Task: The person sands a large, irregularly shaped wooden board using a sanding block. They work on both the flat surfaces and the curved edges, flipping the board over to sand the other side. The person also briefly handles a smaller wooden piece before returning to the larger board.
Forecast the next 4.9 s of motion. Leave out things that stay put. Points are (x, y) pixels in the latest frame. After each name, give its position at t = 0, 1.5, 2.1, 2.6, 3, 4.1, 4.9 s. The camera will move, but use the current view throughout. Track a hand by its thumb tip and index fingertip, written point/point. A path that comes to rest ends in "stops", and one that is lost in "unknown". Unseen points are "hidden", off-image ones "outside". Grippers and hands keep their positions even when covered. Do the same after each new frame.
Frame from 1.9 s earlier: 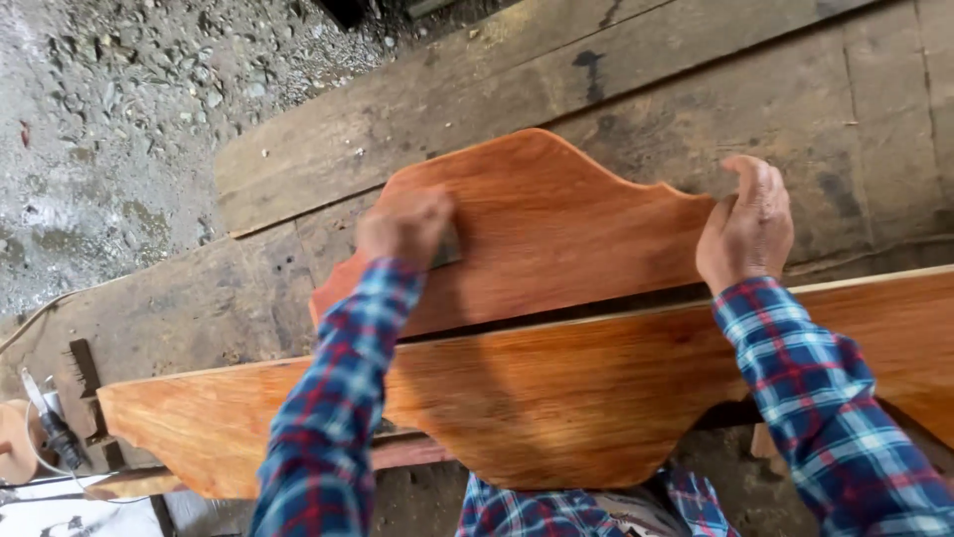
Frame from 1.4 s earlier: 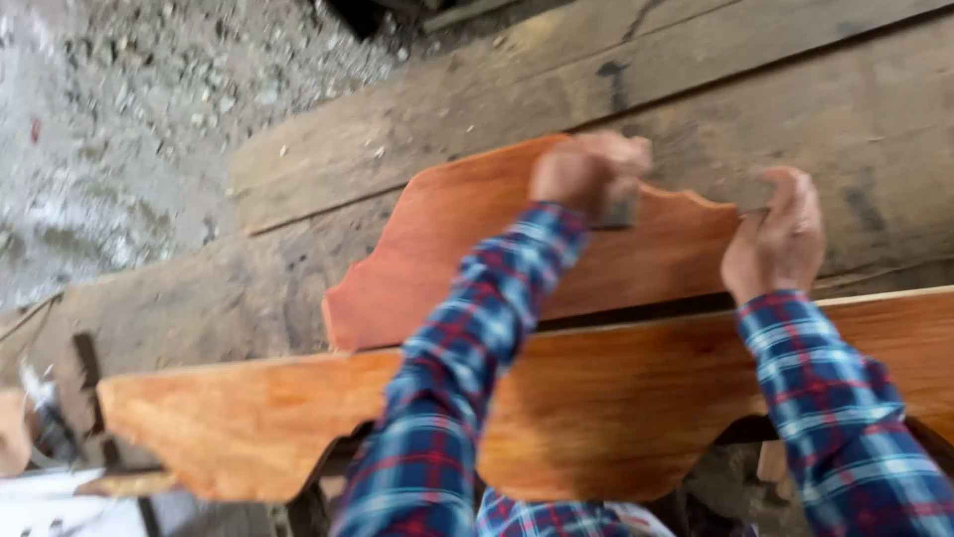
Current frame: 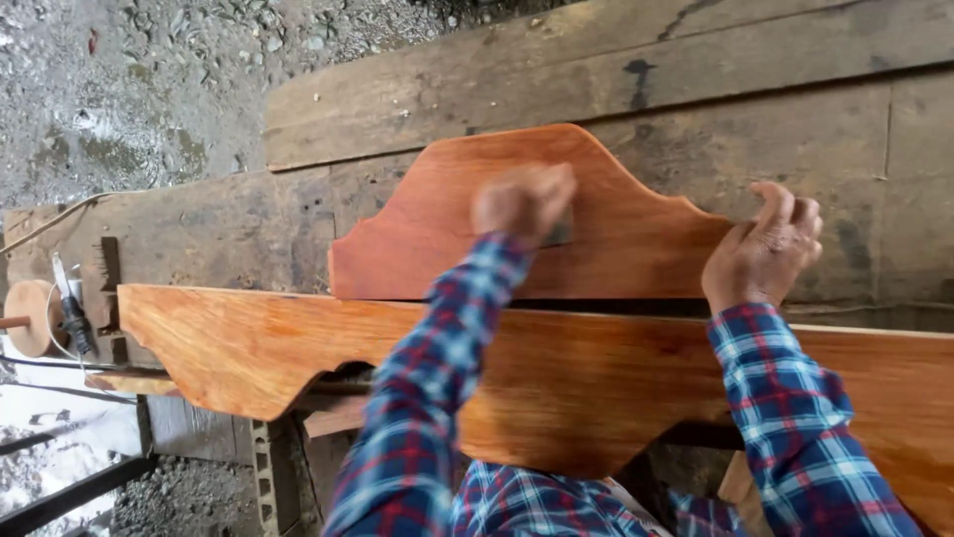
dark folded sandpaper pad: (555, 227) (688, 254) (650, 275) (558, 268) (671, 290) (621, 199) (603, 172)
left hand: (562, 178)/(549, 204) (715, 206)/(716, 205) (674, 237)/(669, 242) (570, 231)/(572, 229) (697, 248)/(691, 249) (632, 140)/(625, 149) (615, 119)/(605, 130)
right hand: (758, 237)/(757, 193) (891, 294)/(933, 253) outside (893, 468)/(898, 451) (936, 499)/(950, 481) (738, 218)/(734, 184) (732, 215)/(728, 193)

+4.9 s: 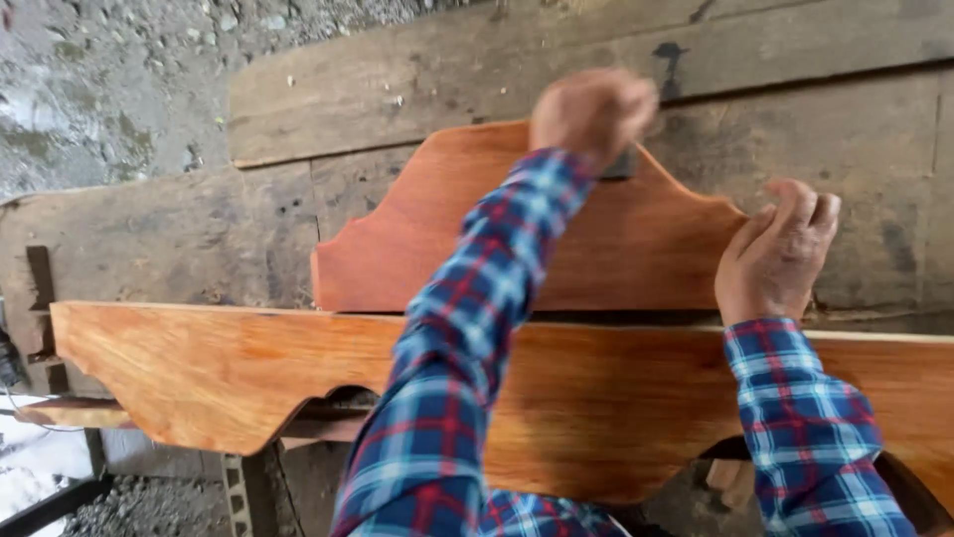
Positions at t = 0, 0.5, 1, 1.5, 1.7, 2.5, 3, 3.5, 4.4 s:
small reddish wooden board with curved edge: (525, 228) (538, 224) (527, 220) (530, 223) (525, 226) (532, 220) (531, 219) (613, 277) (570, 333)
dark folded sandpaper pad: (617, 161) (504, 145) (669, 149) (431, 169) (558, 212) (387, 271) (376, 400) (499, 446) (711, 528)
left hand: (633, 102)/(620, 114) (509, 77)/(500, 111) (695, 82)/(672, 108) (409, 109)/(413, 139) (545, 150)/(536, 173) (346, 228)/(353, 256) (316, 357)/(337, 403) (487, 373)/(537, 359) (767, 476)/(727, 455)
right hand: (774, 210)/(770, 186) (777, 215)/(775, 189) (779, 216)/(772, 187) (776, 215)/(770, 184) (777, 212)/(772, 180) (727, 322)/(739, 209) (725, 326)/(743, 203) (804, 423)/outside outside/(780, 530)

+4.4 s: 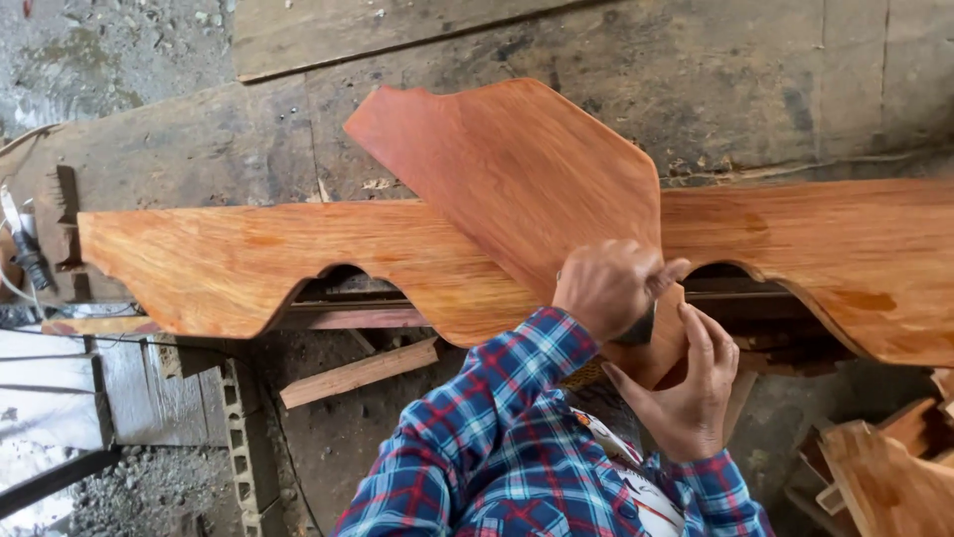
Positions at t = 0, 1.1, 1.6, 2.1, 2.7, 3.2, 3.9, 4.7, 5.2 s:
small reddish wooden board with curved edge: (529, 201) (525, 212) (530, 210) (528, 216) (529, 218) (534, 208) (555, 212) (540, 215) (534, 227)
dark folded sandpaper pad: (637, 324) (576, 254) (459, 124) (585, 142) (603, 134) (634, 252) (556, 205) (506, 181) (507, 119)
left hand: (675, 265)/(650, 268) (582, 228)/(586, 218) (448, 70)/(446, 90) (593, 87)/(593, 101) (616, 84)/(620, 88) (627, 240)/(632, 220) (552, 200)/(559, 185) (506, 148)/(507, 155) (514, 70)/(511, 87)
right hand: (610, 364)/(686, 307) (665, 322)/(671, 332) (665, 321)/(670, 327) (670, 327)/(669, 331) (670, 329)/(670, 335) (678, 333)/(681, 336) (683, 329)/(684, 339) (683, 327)/(680, 331) (700, 340)/(669, 334)

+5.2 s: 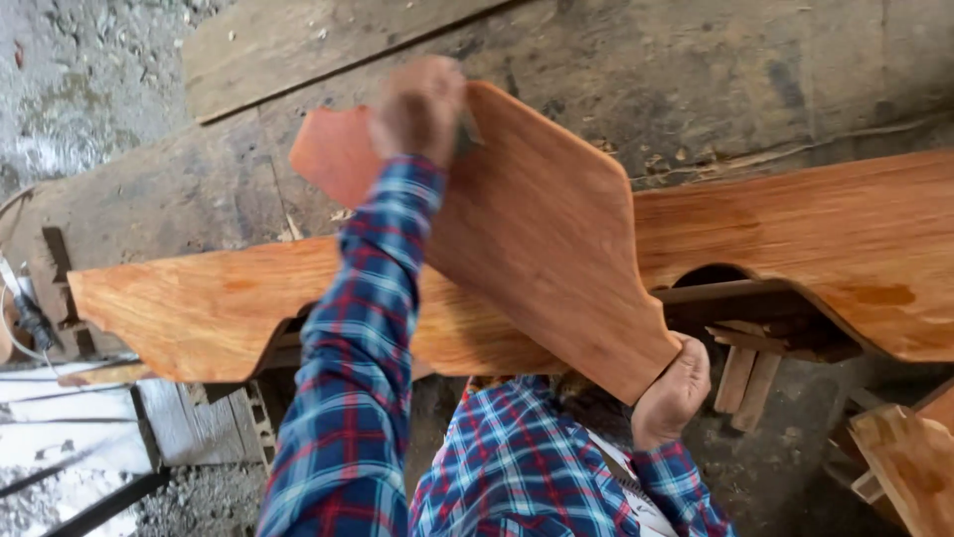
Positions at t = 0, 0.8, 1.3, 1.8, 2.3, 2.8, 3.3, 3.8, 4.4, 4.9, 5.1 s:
small reddish wooden board with curved edge: (510, 236) (502, 224) (502, 227) (502, 215) (518, 225) (526, 227) (528, 221) (528, 228) (505, 214) (479, 215) (479, 215)
dark folded sandpaper pad: (462, 127) (502, 169) (512, 258) (627, 306) (426, 74) (535, 171) (487, 215) (351, 140) (370, 226) (417, 358) (399, 388)
left hand: (460, 74)/(463, 91) (509, 106)/(493, 137) (500, 201)/(502, 221) (654, 279)/(662, 267) (403, 19)/(410, 40) (545, 149)/(549, 146) (482, 184)/(492, 188) (313, 79)/(323, 102) (340, 151)/(340, 168) (392, 296)/(402, 282) (370, 332)/(384, 317)
right hand: (697, 344)/(663, 338) (695, 340)/(672, 332) (691, 341)/(678, 333) (692, 341)/(674, 333) (694, 338)/(677, 328) (691, 344)/(681, 334) (691, 344)/(685, 334) (692, 343)/(680, 333) (691, 335)/(673, 318) (482, 293)/(492, 231) (432, 231)/(434, 164)

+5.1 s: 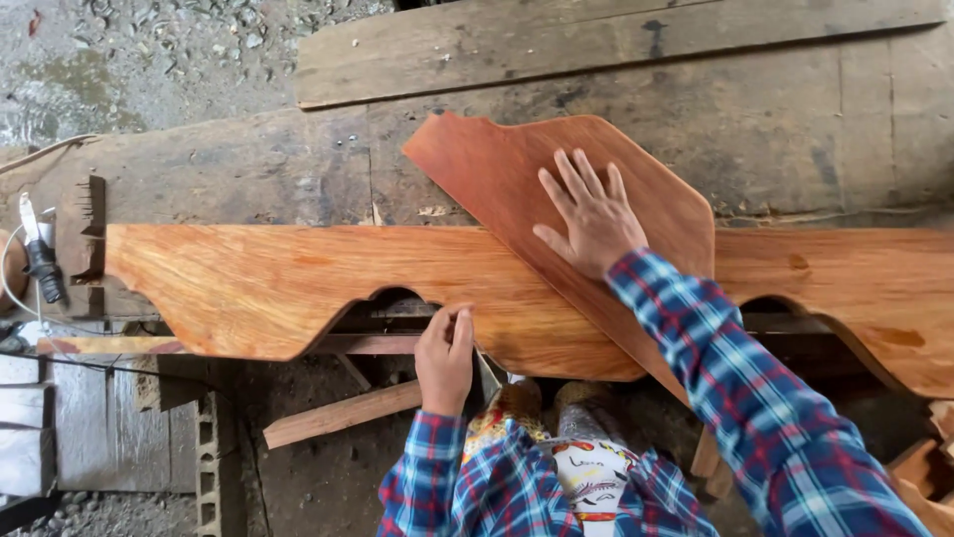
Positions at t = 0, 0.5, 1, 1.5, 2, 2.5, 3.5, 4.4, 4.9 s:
small reddish wooden board with curved edge: (581, 227) (585, 232) (587, 236) (590, 158) (605, 143) (619, 141) (616, 147) (616, 157) (621, 146)
dark folded sandpaper pad: (483, 374) (489, 380) (479, 375) (470, 377) (476, 347) (534, 115) (491, 122) (415, 128) (470, 148)
left hand: (465, 316)/(474, 305) (474, 321)/(486, 314) (470, 318)/(471, 356) (462, 314)/(443, 351) (467, 276)/(447, 312) (513, 16)/(524, 67) (497, 52)/(493, 79) (432, 63)/(424, 84) (464, 76)/(463, 98)
right hand: (537, 232)/(546, 177) (628, 163)/(647, 162) (612, 170)/(653, 178) (589, 146)/(650, 132) (610, 162)/(663, 124) (654, 160)/(706, 131) (646, 154)/(698, 132) (654, 158)/(700, 138) (655, 158)/(710, 133)

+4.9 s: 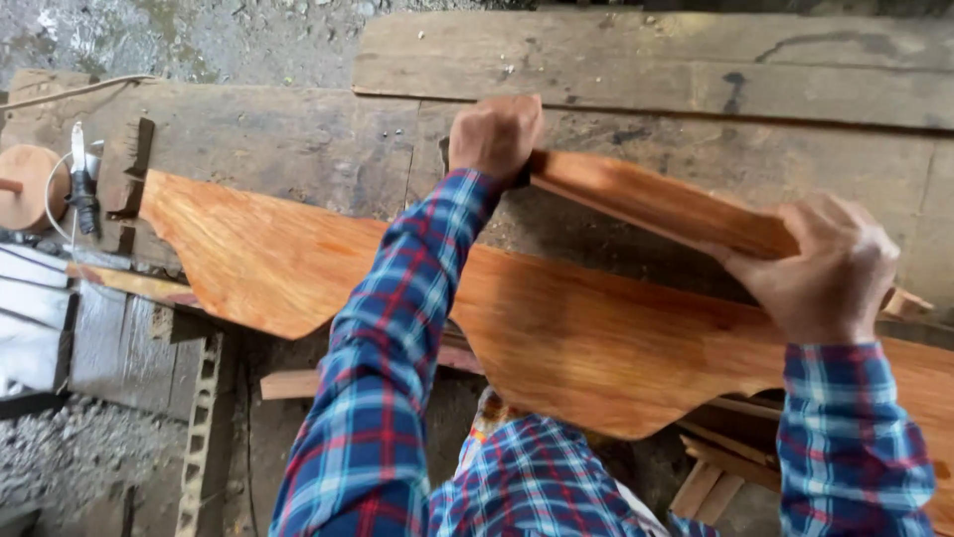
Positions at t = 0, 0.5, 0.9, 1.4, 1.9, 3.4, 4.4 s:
small reddish wooden board with curved edge: (671, 209) (663, 213) (689, 211) (673, 199) (724, 217) (733, 228) (754, 232)
dark folded sandpaper pad: (514, 169) (484, 159) (526, 131) (754, 218) (690, 177) (765, 235) (745, 202)
left hand: (526, 95)/(520, 116) (484, 89)/(477, 115) (539, 37)/(514, 83) (892, 223)/(872, 237) (736, 91)/(726, 119) (841, 179)/(811, 198) (829, 125)/(793, 166)
right hand: (703, 232)/(768, 222) (700, 234)/(766, 227) (740, 256)/(790, 242) (758, 251)/(787, 246) (762, 252)/(812, 234) (821, 313)/(860, 293) (831, 319)/(865, 315)

